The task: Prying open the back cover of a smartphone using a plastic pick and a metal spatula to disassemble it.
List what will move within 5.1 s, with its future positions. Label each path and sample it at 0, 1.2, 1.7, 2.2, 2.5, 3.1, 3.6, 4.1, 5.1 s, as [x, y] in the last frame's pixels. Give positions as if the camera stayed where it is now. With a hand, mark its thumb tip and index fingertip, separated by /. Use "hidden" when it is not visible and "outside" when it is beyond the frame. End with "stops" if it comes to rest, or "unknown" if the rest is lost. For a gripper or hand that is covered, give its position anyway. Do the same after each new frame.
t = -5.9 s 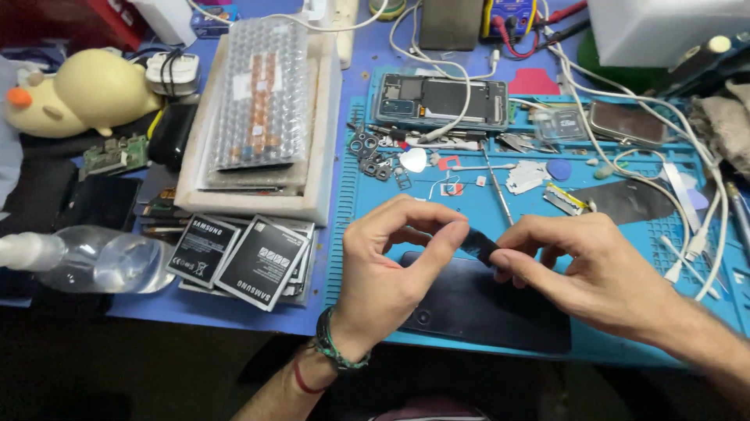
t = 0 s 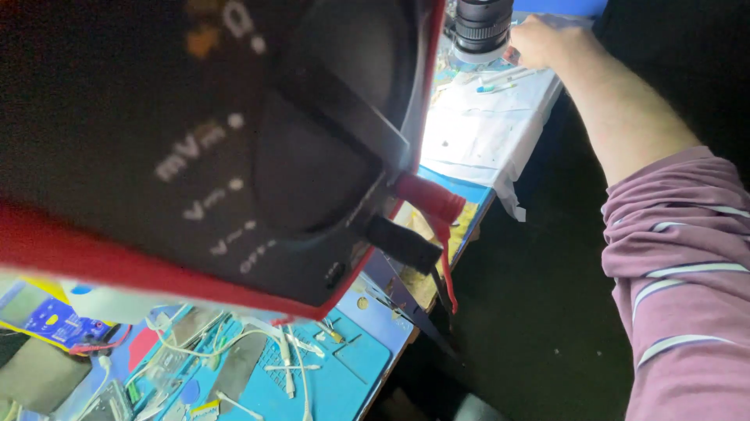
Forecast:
small metal scissors: hidden hidden hidden [406, 396] outside outside outside outside outside

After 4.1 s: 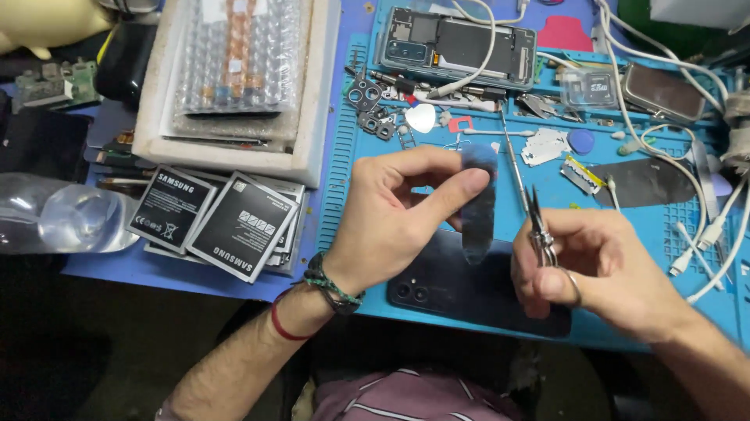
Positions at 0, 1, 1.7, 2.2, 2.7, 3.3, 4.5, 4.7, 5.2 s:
dark blue plastic film pick: [477, 208] [485, 233] [487, 246] [490, 259] [480, 263] [480, 274] [472, 249] [473, 238] [454, 202]
small metal scissors: [544, 242] [523, 239] [533, 248] [536, 247] [563, 268] [553, 270] [550, 277] stops
left hand: [484, 179]/[483, 184] [488, 199]/[489, 215] [492, 213]/[496, 226] [500, 228]/[506, 241] [503, 238]/[509, 248] [501, 249]/[498, 273] [497, 246]/[507, 248] [497, 236]/[513, 228] [489, 201]/[479, 193]
right hand: [527, 279]/[533, 281] [505, 278]/[480, 247] [514, 287]/[529, 292] [535, 285]/[538, 299] [559, 306]/[576, 312] [554, 300]/[581, 318] [542, 320]/[569, 327] [546, 323]/[578, 331] [553, 308]/[565, 324]

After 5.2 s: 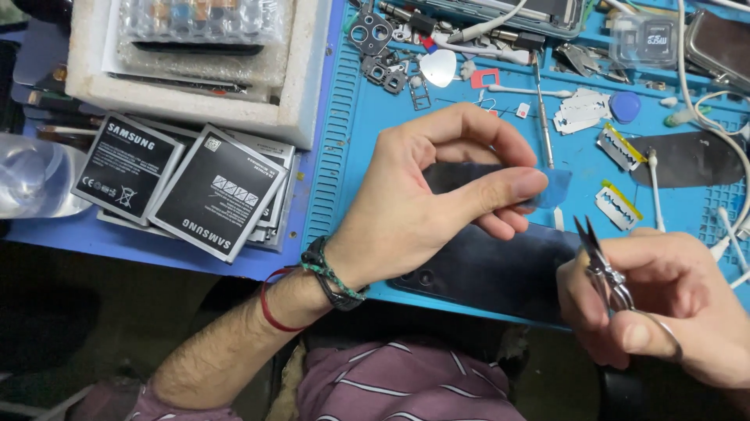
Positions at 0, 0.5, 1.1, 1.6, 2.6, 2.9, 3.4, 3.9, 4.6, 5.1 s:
dark blue plastic film pick: [492, 181] [494, 173] [505, 212] [502, 234] [500, 159] [479, 131] [486, 143] [487, 154] [498, 165] [498, 174]
small metal scissors: [609, 278] [615, 279] [597, 246] [589, 255] [628, 177] [595, 215] [559, 218] [565, 228] [590, 237] [574, 247]
left hand: [542, 184]/[525, 171] [536, 173]/[530, 162] [550, 211]/[554, 211] [544, 245]/[546, 255] [547, 183]/[549, 184] [531, 151]/[519, 195] [534, 164]/[536, 192] [532, 177]/[536, 190] [541, 199]/[542, 216] [542, 204]/[544, 221]
right hand: [616, 325]/[606, 329] [625, 321]/[606, 329] [603, 292]/[588, 302] [595, 301]/[601, 304] [559, 195]/[585, 181] [578, 254]/[555, 253] [548, 265]/[538, 280] [559, 279]/[561, 287] [583, 287]/[587, 295] [577, 297]/[580, 308]

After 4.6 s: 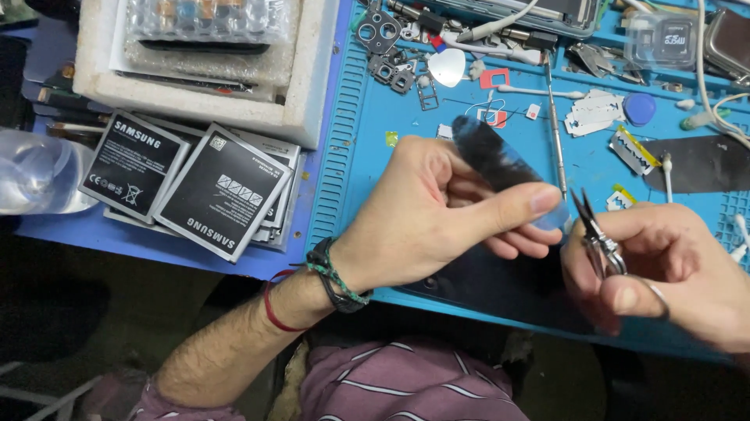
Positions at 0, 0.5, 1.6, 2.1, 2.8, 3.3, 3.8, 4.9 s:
dark blue plastic film pick: [507, 170] [507, 178] [509, 200] [511, 215] [521, 225] [517, 224] [520, 238] [501, 163]
small metal scissors: [601, 243] [584, 254] [580, 269] [575, 272] [571, 272] [564, 267] [560, 267] [729, 240]
left hand: [552, 205]/[552, 222] [552, 211]/[554, 228] [553, 240]/[549, 256] [554, 257]/[546, 272] [556, 270]/[553, 283] [554, 268]/[548, 279] [555, 286]/[547, 299] [544, 182]/[559, 170]
right hand: [593, 296]/[596, 302] [587, 307]/[589, 316] [560, 323]/[595, 323] [550, 325]/[586, 323] [544, 315]/[543, 304] [549, 323]/[538, 303] [558, 330]/[535, 312] [710, 250]/[701, 215]

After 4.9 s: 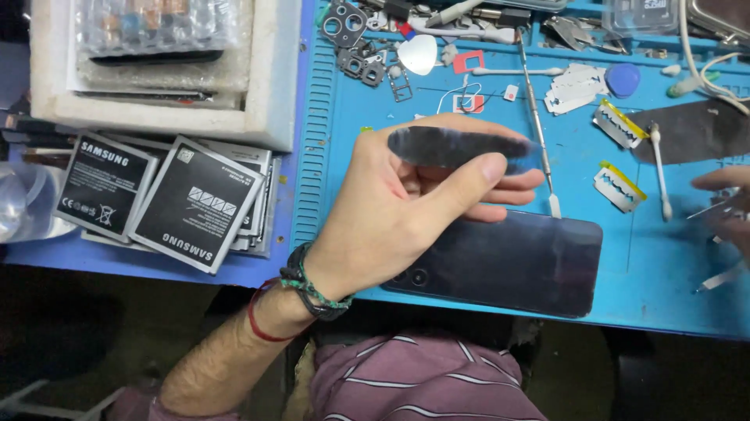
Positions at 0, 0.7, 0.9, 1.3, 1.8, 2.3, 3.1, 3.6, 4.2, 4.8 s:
dark Samsung smartphone: [492, 260] [492, 260] [492, 260] [498, 259] [524, 269] [531, 216] [523, 209] [525, 211] stops
dark blue plastic film pick: [463, 149] [625, 214] [665, 214] [662, 222] [684, 231] [700, 217] [641, 215] [619, 215] hidden hidden
small metal scissors: [729, 206] [717, 190] [712, 184] [701, 169] stops
metal spatula: [538, 126] [538, 126] [538, 126] [538, 126] [577, 145] [602, 115] [648, 118] stops
left hand: [504, 164]/[524, 150] [622, 256]/[674, 169] [619, 275]/[659, 171] [539, 318]/[519, 204] [565, 318]/[535, 227] [577, 246]/[564, 164] [535, 181]/[553, 164] [539, 178]/[553, 163] [532, 190]/[553, 165] [528, 193]/[553, 166]
right hand: [710, 218]/[699, 182] [663, 273]/[650, 164] [678, 213]/[691, 188] [654, 222]/[632, 216] [654, 221]/[625, 214] [664, 220]/[648, 208] [640, 220]/[622, 209] [631, 245]/[620, 190] [632, 237]/[618, 192] [625, 222]/[616, 194]

